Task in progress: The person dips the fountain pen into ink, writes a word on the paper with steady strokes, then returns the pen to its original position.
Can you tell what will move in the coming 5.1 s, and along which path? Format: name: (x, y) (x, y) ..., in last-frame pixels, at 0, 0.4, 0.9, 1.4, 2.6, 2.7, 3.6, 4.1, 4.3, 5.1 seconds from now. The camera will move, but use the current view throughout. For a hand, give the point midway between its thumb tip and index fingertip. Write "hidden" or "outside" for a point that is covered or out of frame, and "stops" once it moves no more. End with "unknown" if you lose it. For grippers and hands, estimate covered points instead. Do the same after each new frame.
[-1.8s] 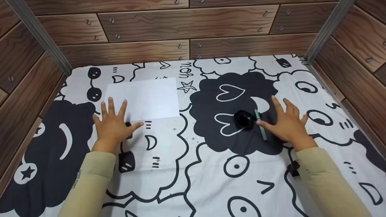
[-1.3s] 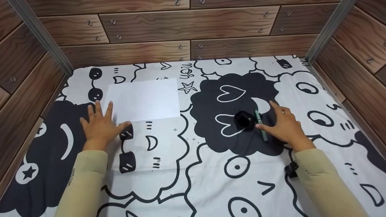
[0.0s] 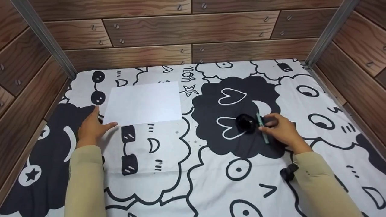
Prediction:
white sheet of paper: (144, 104) (144, 104) (144, 104) (145, 104) (145, 103) (145, 103) (148, 102) (158, 103) (161, 105) (174, 113)
green fountain pen: (263, 128) (263, 128) (262, 128) (262, 127) (265, 126) (265, 125) (266, 122) (266, 119) (267, 116) (271, 115)
left hand: (116, 118) (115, 116) (116, 116) (116, 120) (116, 121) (116, 121) (118, 123) (126, 123) (129, 124) (139, 126)
right hand: (265, 125) (264, 127) (264, 128) (264, 128) (268, 127) (268, 126) (268, 123) (268, 121) (269, 119) (272, 117)

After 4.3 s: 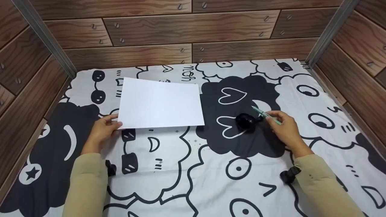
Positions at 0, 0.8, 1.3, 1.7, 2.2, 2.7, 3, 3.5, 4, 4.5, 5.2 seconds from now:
white sheet of paper: (161, 104) (174, 112) (179, 115) (183, 117) (186, 119) (188, 122) (188, 124) stops
left hand: (129, 123) (139, 125) (144, 128) (147, 131) (151, 135) (155, 140) (156, 142) (153, 141) (153, 138) (160, 139) unknown
right hand: (269, 118) (273, 116) (275, 117) (269, 116) (262, 117) (258, 120) (257, 120) (254, 122) stops

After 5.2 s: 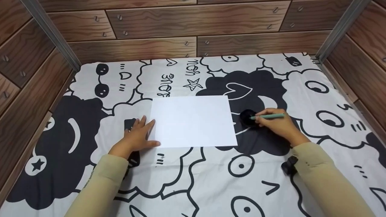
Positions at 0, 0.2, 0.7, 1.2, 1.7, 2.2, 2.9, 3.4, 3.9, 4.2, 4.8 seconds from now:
green fountain pen: (266, 116) (266, 116) (266, 117) (266, 117) (267, 116) (262, 110) (240, 101) (222, 101) (213, 104) (210, 105) (207, 109)
right hand: (259, 120) (259, 121) (259, 121) (259, 121) (259, 119) (255, 112) (233, 104) (216, 103) (209, 107) (207, 109) (204, 114)

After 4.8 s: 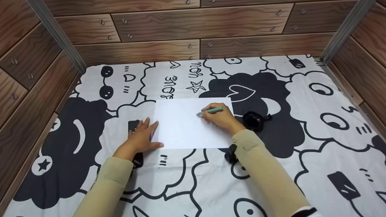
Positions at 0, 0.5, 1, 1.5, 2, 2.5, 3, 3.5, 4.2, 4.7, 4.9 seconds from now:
green fountain pen: (210, 111) (210, 111) (212, 111) (217, 111) (222, 111) (225, 111) (227, 110) (223, 108) (218, 107) stops
right hand: (207, 116) (207, 117) (208, 117) (214, 116) (219, 116) (222, 116) (223, 116) (220, 113) (216, 112) stops

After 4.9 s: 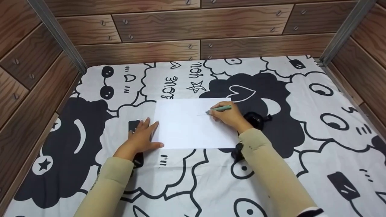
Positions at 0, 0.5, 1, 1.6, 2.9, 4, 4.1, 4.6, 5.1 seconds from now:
green fountain pen: (218, 109) (219, 112) (217, 115) (212, 119) (217, 110) (219, 113) (220, 113) (222, 115) (224, 118)
right hand: (216, 114) (215, 117) (213, 121) (209, 126) (214, 115) (216, 117) (217, 117) (219, 121) (221, 123)

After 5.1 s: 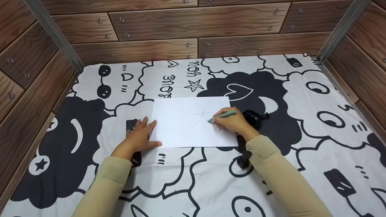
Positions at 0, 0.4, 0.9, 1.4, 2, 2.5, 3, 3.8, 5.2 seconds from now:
green fountain pen: (222, 116) (224, 118) (226, 118) (227, 117) (232, 114) (238, 111) (246, 108) (257, 104) (279, 107)
right hand: (218, 121) (221, 123) (223, 124) (224, 124) (227, 119) (232, 114) (238, 109) (251, 104) (272, 107)

